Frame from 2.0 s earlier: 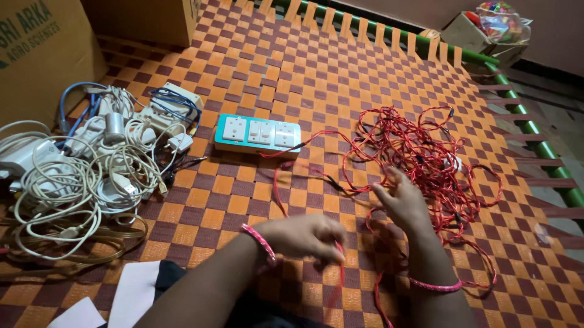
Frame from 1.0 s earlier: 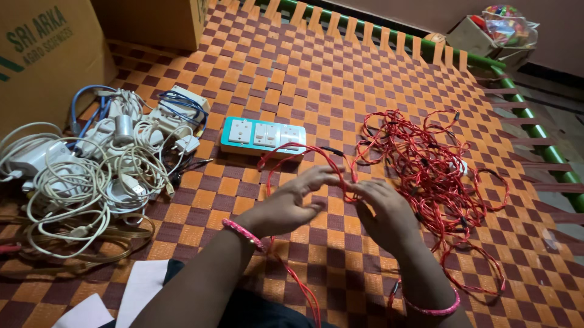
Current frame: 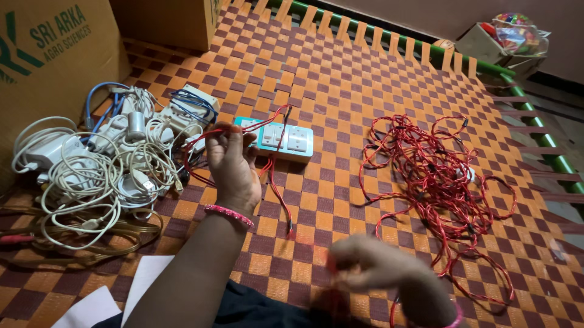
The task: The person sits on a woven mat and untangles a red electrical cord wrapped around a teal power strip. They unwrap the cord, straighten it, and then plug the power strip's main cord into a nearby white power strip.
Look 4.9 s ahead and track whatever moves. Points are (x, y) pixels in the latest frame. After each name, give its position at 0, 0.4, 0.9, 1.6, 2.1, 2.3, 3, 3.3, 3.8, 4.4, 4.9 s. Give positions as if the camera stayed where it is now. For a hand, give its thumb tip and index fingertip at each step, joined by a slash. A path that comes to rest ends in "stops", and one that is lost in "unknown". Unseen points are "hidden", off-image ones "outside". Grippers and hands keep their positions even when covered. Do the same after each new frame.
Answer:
teal power strip: (274, 138) (274, 138) (274, 138) (274, 138) (274, 138) (274, 138) (274, 138) (274, 138) (274, 140) (286, 142) (303, 149)
tangled red cord: (426, 179) (423, 171) (426, 175) (430, 176) (431, 167) (444, 163) (451, 168) stops
left hand: (235, 128)/(230, 132) (263, 133)/(268, 134) (326, 186)/(330, 200) (276, 143)/(285, 149) (300, 156)/(308, 161) (334, 199)/(338, 201) (321, 180)/(325, 182) (255, 149)/(243, 131) (264, 156)/(243, 133) (275, 168)/(247, 130) (284, 177)/(257, 140)
right hand: (338, 282)/(341, 275) (446, 193)/(451, 192) (516, 187)/(522, 184) (380, 257)/(362, 226) (401, 202)/(408, 188) (421, 198)/(437, 184) (352, 211)/(347, 195) (409, 203)/(403, 200) (395, 209)/(400, 194) (344, 211)/(352, 177) (351, 203)/(358, 186)

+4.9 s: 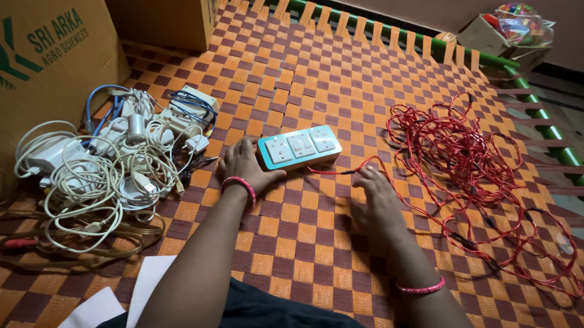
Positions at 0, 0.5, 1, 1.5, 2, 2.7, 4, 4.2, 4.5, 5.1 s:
teal power strip: (299, 148) (302, 150) (355, 181) (345, 165) (315, 161) (274, 141) (350, 196) (343, 188) (330, 174) (352, 206)
left hand: (283, 176)/(254, 140) (289, 179)/(265, 136) (320, 203)/(317, 145) (326, 180)/(343, 174) (309, 173)/(322, 173) (278, 156)/(284, 151) (341, 211)/(346, 209) (335, 200)/(341, 203) (317, 187)/(329, 189) (343, 231)/(349, 208)
right hand: (351, 200)/(357, 183) (358, 193)/(361, 179) (396, 182)/(391, 166) (392, 176)/(386, 165) (391, 180)/(391, 160) (380, 198)/(379, 190) (410, 185)/(416, 183) (419, 182)/(423, 180) (416, 181)/(415, 180) (420, 174)/(416, 184)

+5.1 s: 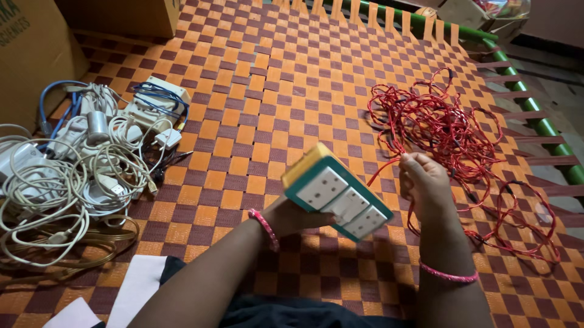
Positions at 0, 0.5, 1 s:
teal power strip: (339, 194) (330, 175) (287, 142)
left hand: (331, 220)/(336, 196) (324, 189)/(326, 189) (294, 162)/(300, 161)
right hand: (406, 157)/(403, 168) (400, 162)/(396, 150) (412, 174)/(412, 165)

